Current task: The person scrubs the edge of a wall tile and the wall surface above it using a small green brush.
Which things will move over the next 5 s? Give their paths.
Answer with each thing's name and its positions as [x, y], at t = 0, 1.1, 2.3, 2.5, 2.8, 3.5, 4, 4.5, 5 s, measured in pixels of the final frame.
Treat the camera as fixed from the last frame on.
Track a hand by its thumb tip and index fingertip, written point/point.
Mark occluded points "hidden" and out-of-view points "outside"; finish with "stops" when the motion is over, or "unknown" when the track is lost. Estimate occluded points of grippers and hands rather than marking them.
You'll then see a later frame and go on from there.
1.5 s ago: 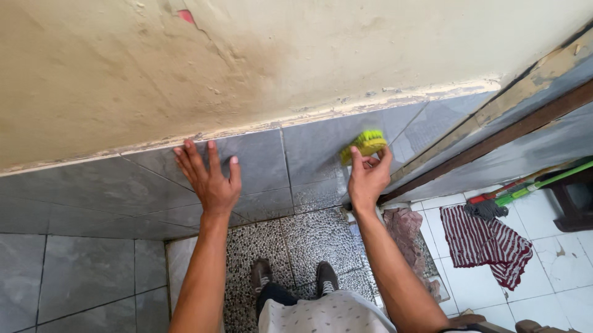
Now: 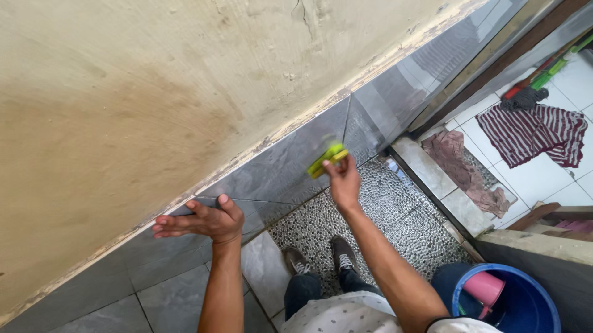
small yellow-green scrub brush: [327, 160] [348, 150] [348, 154] [371, 135] [336, 163] [296, 182] [275, 195] [277, 189] [279, 181]
right hand: [327, 167]/[341, 155] [347, 150]/[362, 142] [350, 151]/[353, 145] [372, 136]/[382, 127] [335, 162]/[345, 155] [298, 184]/[307, 176] [275, 197]/[287, 185] [277, 192]/[294, 177] [276, 190]/[298, 170]

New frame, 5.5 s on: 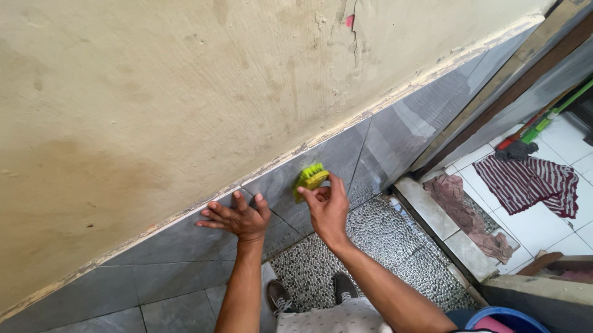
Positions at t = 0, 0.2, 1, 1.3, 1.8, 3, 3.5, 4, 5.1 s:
small yellow-green scrub brush: [310, 180] [353, 139] [294, 181] [355, 153] [333, 166] [293, 195] [272, 204] [279, 205] [292, 215]
left hand: [259, 195]/[234, 192] [257, 197]/[233, 193] [257, 196]/[233, 192] [256, 196]/[232, 194] [237, 220]/[207, 216] [167, 249]/[129, 250] [159, 250]/[122, 244] [158, 248]/[118, 248] [165, 241]/[125, 241]
right hand: [302, 188]/[325, 169] [340, 148]/[367, 134] [285, 191]/[308, 168] [341, 155]/[364, 146] [322, 171]/[345, 158] [278, 197]/[305, 185] [262, 205]/[284, 192] [271, 205]/[292, 193] [292, 210]/[306, 206]

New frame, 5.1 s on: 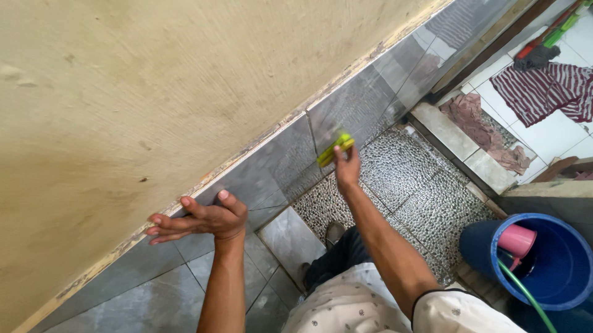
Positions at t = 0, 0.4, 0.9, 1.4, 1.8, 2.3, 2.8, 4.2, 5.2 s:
small yellow-green scrub brush: [335, 150] [360, 127] [369, 120] [350, 136] [303, 170] [289, 176] [282, 178] [297, 165] [274, 183]
right hand: [337, 144]/[349, 137] [360, 127]/[372, 117] [372, 118]/[379, 109] [352, 139]/[361, 130] [310, 168]/[317, 161] [297, 173]/[303, 163] [281, 180]/[290, 166] [291, 162]/[307, 145] [264, 182]/[286, 157]

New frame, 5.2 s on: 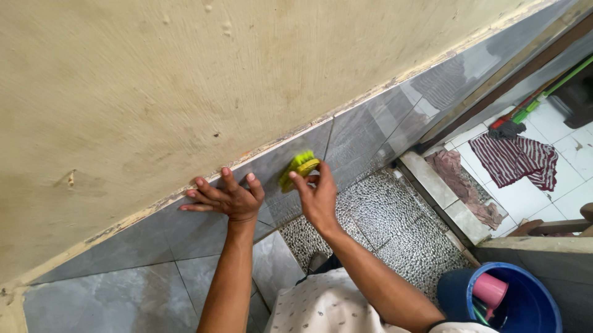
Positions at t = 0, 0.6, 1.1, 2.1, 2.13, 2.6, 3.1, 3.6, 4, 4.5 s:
small yellow-green scrub brush: [299, 170] [292, 160] [295, 159] [297, 156] [305, 151] [308, 151] [326, 145] [329, 147] [309, 174] [313, 175]
right hand: [292, 167]/[311, 152] [281, 169]/[303, 150] [286, 167]/[307, 150] [289, 163]/[307, 149] [298, 158]/[316, 144] [303, 157]/[318, 143] [324, 149]/[340, 137] [330, 148]/[343, 138] [309, 172]/[321, 165] [312, 173]/[319, 168]

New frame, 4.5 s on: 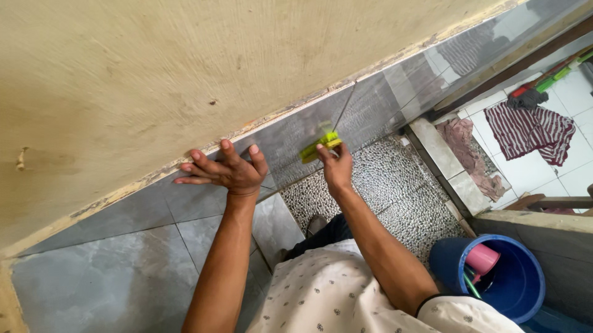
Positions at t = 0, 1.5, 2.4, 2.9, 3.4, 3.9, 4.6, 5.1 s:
small yellow-green scrub brush: [321, 146] [319, 148] [352, 116] [359, 106] [360, 107] [374, 97] [335, 119] [334, 123]
right hand: [320, 144]/[328, 138] [324, 142]/[328, 137] [353, 110]/[364, 102] [354, 105]/[370, 95] [346, 108]/[365, 96] [357, 99]/[379, 88] [329, 121]/[352, 103] [325, 128]/[349, 109]

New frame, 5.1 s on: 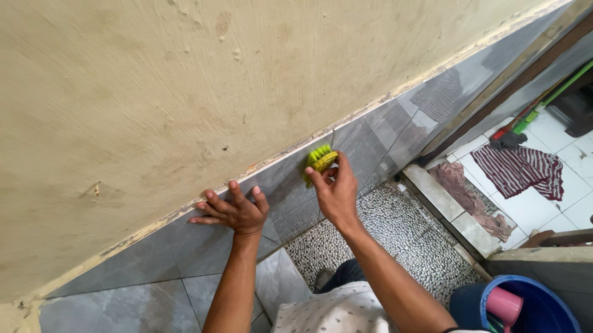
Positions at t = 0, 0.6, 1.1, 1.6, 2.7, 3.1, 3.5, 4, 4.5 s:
small yellow-green scrub brush: [321, 163] [326, 151] [329, 149] [319, 166] [325, 163] [307, 186] [329, 174] [333, 167] [341, 157]
right hand: [313, 167]/[332, 152] [317, 158]/[335, 142] [320, 155]/[340, 140] [312, 171]/[330, 157] [318, 170]/[335, 156] [302, 189]/[318, 178] [322, 173]/[338, 166] [326, 165]/[342, 159] [334, 156]/[349, 149]

